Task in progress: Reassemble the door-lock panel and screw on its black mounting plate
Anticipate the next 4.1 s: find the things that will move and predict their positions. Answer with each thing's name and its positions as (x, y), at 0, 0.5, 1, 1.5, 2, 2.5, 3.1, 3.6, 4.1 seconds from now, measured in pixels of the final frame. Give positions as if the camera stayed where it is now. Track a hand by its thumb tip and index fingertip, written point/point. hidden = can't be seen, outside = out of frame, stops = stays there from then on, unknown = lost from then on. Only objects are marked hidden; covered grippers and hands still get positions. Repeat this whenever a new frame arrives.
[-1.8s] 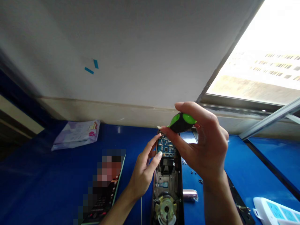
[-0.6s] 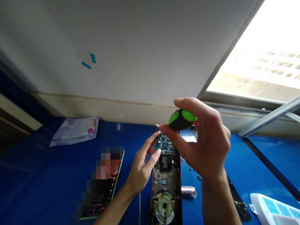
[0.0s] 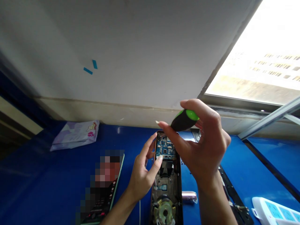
green and black screwdriver: (181, 122) (185, 127) (188, 124) (187, 133) (197, 135) (199, 137) (198, 136) (197, 136) (195, 133)
right hand: (166, 122)/(175, 106) (172, 123)/(171, 116) (178, 127)/(182, 106) (181, 136)/(177, 112) (190, 130)/(186, 109) (183, 129)/(184, 122) (196, 131)/(184, 110) (197, 132)/(183, 111) (190, 133)/(175, 112)

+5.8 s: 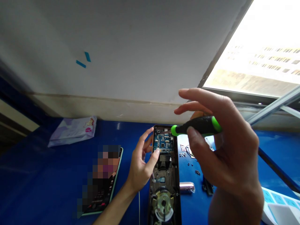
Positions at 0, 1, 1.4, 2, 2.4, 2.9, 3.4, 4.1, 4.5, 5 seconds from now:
green and black screwdriver: (192, 126) (194, 124) (194, 124) (196, 124) (195, 126) (195, 124) (201, 118) (228, 122) stops
left hand: (159, 147)/(152, 129) (158, 147)/(152, 129) (159, 147)/(153, 129) (159, 147)/(153, 129) (159, 147)/(153, 129) (159, 147)/(153, 129) (158, 146)/(151, 128) (159, 148)/(163, 147) (159, 148)/(165, 145) (158, 149)/(165, 148)
right hand: (193, 126)/(176, 95) (185, 122)/(176, 106) (185, 120)/(176, 107) (184, 120)/(174, 113) (184, 120)/(171, 113) (189, 122)/(177, 103) (197, 121)/(195, 95) (226, 116)/(232, 90) (224, 119)/(236, 89) (222, 113)/(221, 92)

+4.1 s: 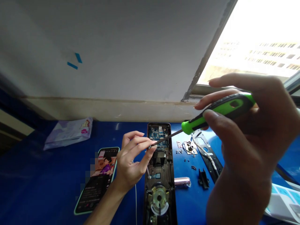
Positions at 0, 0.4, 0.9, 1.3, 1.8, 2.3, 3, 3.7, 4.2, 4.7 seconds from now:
green and black screwdriver: (207, 116) (207, 116) (208, 117) (226, 117) (233, 131) (239, 130) (239, 133) (196, 132) (185, 134) (181, 132)
door-lock panel with circuit board and handle: (159, 176) (159, 176) (159, 176) (159, 176) (159, 176) (159, 176) (159, 176) (159, 184) (147, 180) (146, 169)
small black screw: (155, 144) (157, 144) (157, 144) (172, 146) hidden hidden hidden hidden hidden hidden
left hand: (153, 146)/(157, 145) (153, 146)/(158, 142) (151, 147)/(158, 146) (169, 149)/(173, 147) (181, 142)/(182, 147) (184, 150)/(183, 146) (185, 139)/(185, 145) (150, 167)/(147, 147) (141, 150)/(139, 135) (143, 130)/(139, 120)
right hand: (207, 110)/(207, 85) (206, 113)/(213, 84) (204, 108)/(200, 88) (232, 106)/(231, 89) (233, 123)/(223, 112) (237, 124)/(229, 113) (238, 127)/(227, 114) (190, 130)/(188, 115) (179, 131)/(176, 119) (175, 129)/(174, 119)

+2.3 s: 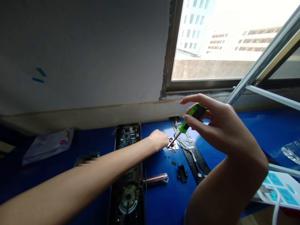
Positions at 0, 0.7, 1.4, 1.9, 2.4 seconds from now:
green and black screwdriver: (187, 123) (185, 126) (145, 130) (138, 133) (140, 132)
door-lock panel with circuit board and handle: (128, 178) (128, 178) (127, 185) (116, 183) (121, 172)
left hand: (166, 149)/(165, 144) (160, 137)/(159, 143) (117, 170)/(118, 150) (111, 155)/(113, 140) (116, 134)/(117, 125)
right hand: (183, 118)/(179, 108) (180, 121)/(177, 109) (139, 129)/(138, 116) (133, 132)/(132, 120) (134, 130)/(134, 120)

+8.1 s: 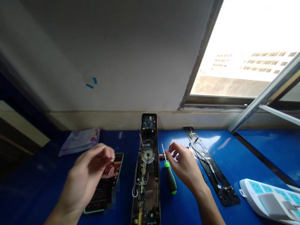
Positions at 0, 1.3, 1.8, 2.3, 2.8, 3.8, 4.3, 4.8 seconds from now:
green and black screwdriver: (169, 172) (169, 172) (172, 159) (183, 135) (185, 131) (189, 135) (202, 123) (186, 125)
door-lock panel with circuit board and handle: (148, 169) (149, 170) (150, 173) (153, 176) (159, 173) (168, 172) (166, 170) (166, 170)
small black screw: hidden hidden hidden hidden hidden hidden (183, 148) (166, 152)
left hand: (112, 141)/(118, 152) (140, 144)/(142, 134) (142, 142)/(140, 133) (144, 144)/(141, 134) (150, 148)/(147, 138) (171, 148)/(175, 141) (161, 154)/(166, 145) (166, 158)/(167, 156)
right hand: (166, 150)/(170, 156) (162, 150)/(170, 159) (175, 165)/(175, 165) (180, 135)/(182, 131) (179, 128)/(183, 126) (185, 132)/(186, 133) (197, 112)/(201, 114) (184, 109)/(191, 113)

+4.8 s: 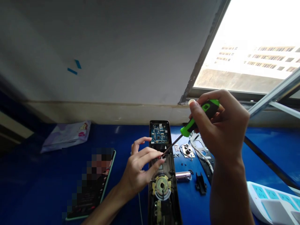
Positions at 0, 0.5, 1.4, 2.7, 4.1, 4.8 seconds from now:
green and black screwdriver: (191, 126) (191, 123) (189, 126) (187, 109) (154, 103) (158, 106)
small black screw: (162, 156) (161, 149) (157, 156) (156, 140) hidden hidden
left hand: (162, 160)/(163, 158) (157, 154)/(161, 154) (160, 158)/(159, 161) (151, 146)/(148, 130) (150, 148)/(148, 132) (150, 150)/(146, 132)
right hand: (190, 104)/(197, 110) (194, 101)/(201, 108) (190, 103)/(197, 109) (182, 111)/(204, 85) (155, 114)/(162, 83) (157, 110)/(161, 87)

